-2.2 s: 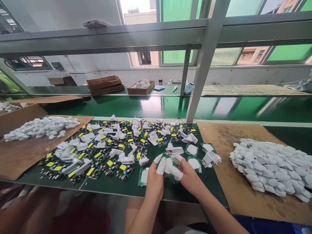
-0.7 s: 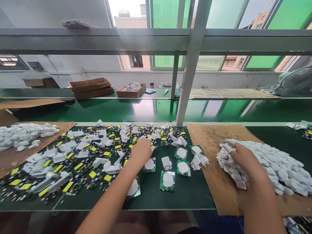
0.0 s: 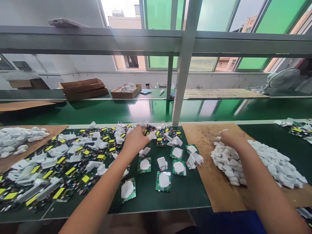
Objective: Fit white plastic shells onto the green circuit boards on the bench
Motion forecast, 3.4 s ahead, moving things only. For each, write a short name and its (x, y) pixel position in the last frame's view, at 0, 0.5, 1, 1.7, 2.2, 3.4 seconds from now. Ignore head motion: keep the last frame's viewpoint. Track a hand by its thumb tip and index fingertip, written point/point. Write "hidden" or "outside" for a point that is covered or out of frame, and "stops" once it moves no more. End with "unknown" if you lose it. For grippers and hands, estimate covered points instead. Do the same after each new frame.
green circuit board with white plug: (145, 133) (149, 165) (156, 174) (162, 174) (162, 177) (154, 177)
white plastic shell: hidden hidden hidden (164, 172) (163, 176) (156, 175)
left hand: (151, 136)/(147, 131) (145, 163)/(145, 157) (151, 174)/(150, 161) (155, 167)/(156, 158) (159, 175)/(152, 158) (146, 172)/(148, 168)

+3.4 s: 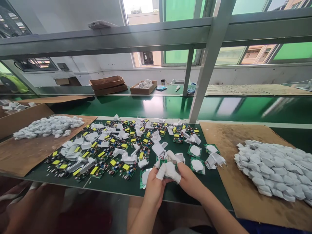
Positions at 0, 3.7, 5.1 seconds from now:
green circuit board with white plug: (168, 169) (227, 184) (227, 184)
white plastic shell: (170, 168) (227, 182) (227, 182)

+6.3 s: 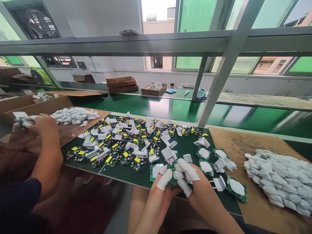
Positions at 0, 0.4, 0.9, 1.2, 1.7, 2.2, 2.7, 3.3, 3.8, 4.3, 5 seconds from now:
green circuit board with white plug: (175, 176) (173, 175) (175, 154) (180, 153) (176, 153) (177, 152) (190, 136) (188, 142) stops
green circuit board with white plug: hidden hidden hidden hidden hidden hidden hidden hidden (151, 131) (167, 140) (180, 151)
white plastic shell: (178, 175) (172, 176) (175, 157) (180, 153) (176, 153) (177, 152) (189, 136) (188, 141) stops
white plastic shell: hidden hidden hidden hidden hidden hidden hidden hidden hidden (245, 153) (184, 152)
left hand: (172, 172)/(172, 161) (176, 173)/(171, 158) (175, 156)/(171, 149) (182, 162)/(177, 149) (172, 155)/(172, 152) (181, 161)/(174, 150) (152, 141)/(154, 138) (157, 143)/(155, 139) (156, 136)/(153, 133) (163, 137)/(165, 132) (184, 150)/(184, 146)
right hand: (186, 178)/(176, 164) (179, 186)/(180, 156) (176, 165)/(173, 151) (179, 154)/(174, 151) (176, 160)/(171, 154) (177, 154)/(171, 149) (192, 139)/(190, 140) (193, 147)/(189, 145) (232, 144)/(228, 142) (249, 152)/(244, 154) (185, 156)/(181, 147)

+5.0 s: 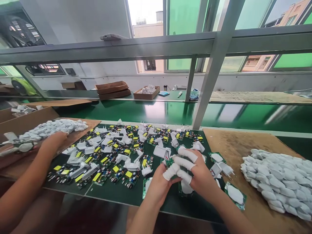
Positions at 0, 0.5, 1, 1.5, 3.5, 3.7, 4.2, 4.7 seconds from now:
green circuit board with white plug: (173, 164) (177, 171) (176, 172) (173, 174) (154, 150) stops
white plastic shell: (177, 165) (178, 173) (177, 173) (174, 174) (154, 149) stops
left hand: (177, 163)/(177, 157) (186, 175)/(180, 158) (177, 167)/(176, 165) (175, 173)/(174, 167) (152, 157)/(148, 153) (152, 165)/(150, 155) (151, 160)/(149, 154) (148, 160)/(150, 156)
right hand: (179, 169)/(173, 159) (175, 181)/(174, 153) (175, 168)/(169, 157) (172, 169)/(166, 158) (234, 161)/(229, 161) (251, 165)/(245, 168) (251, 157)/(245, 154) unknown

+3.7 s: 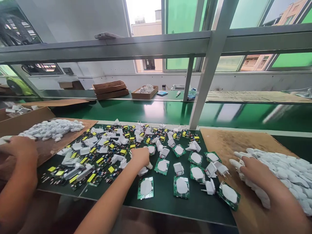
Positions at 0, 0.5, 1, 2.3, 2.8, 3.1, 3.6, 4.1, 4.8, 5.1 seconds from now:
green circuit board with white plug: hidden hidden (139, 156) (170, 164) (168, 167) (169, 170) (169, 171) (171, 176) stops
white plastic shell: hidden hidden hidden (178, 162) (176, 171) (190, 168) (185, 175) (172, 179) stops
left hand: (147, 166)/(146, 155) (146, 160)/(144, 155) (143, 160)/(146, 157) (162, 160)/(165, 149) (171, 164)/(169, 156) (170, 165)/(167, 157) (167, 167)/(165, 156) (163, 171)/(165, 163) (166, 167)/(170, 163) (172, 176)/(173, 167)
right hand: (245, 165)/(240, 168) (246, 156)/(240, 154) unknown

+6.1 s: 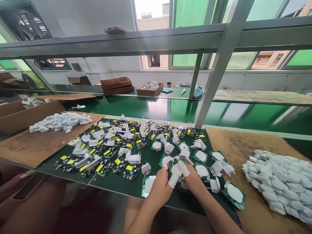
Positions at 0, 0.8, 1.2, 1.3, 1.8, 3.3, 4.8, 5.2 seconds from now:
green circuit board with white plug: (176, 170) (177, 172) (151, 164) (154, 165) (165, 176) hidden hidden hidden
green circuit board with white plug: hidden hidden hidden hidden hidden (164, 166) (174, 174) (173, 173)
white plastic shell: (176, 170) (176, 172) (151, 163) (153, 165) hidden hidden hidden hidden
white plastic shell: hidden hidden hidden hidden (192, 179) (173, 167) (174, 174) (173, 172)
left hand: (181, 172)/(182, 166) (185, 175)/(179, 161) (158, 162)/(152, 155) (158, 163)/(153, 158) (170, 173)/(168, 173) (158, 160)/(162, 149) (182, 179)/(176, 159) (177, 169)/(177, 159)
right hand: (178, 160)/(174, 172) (176, 166)/(176, 180) unknown

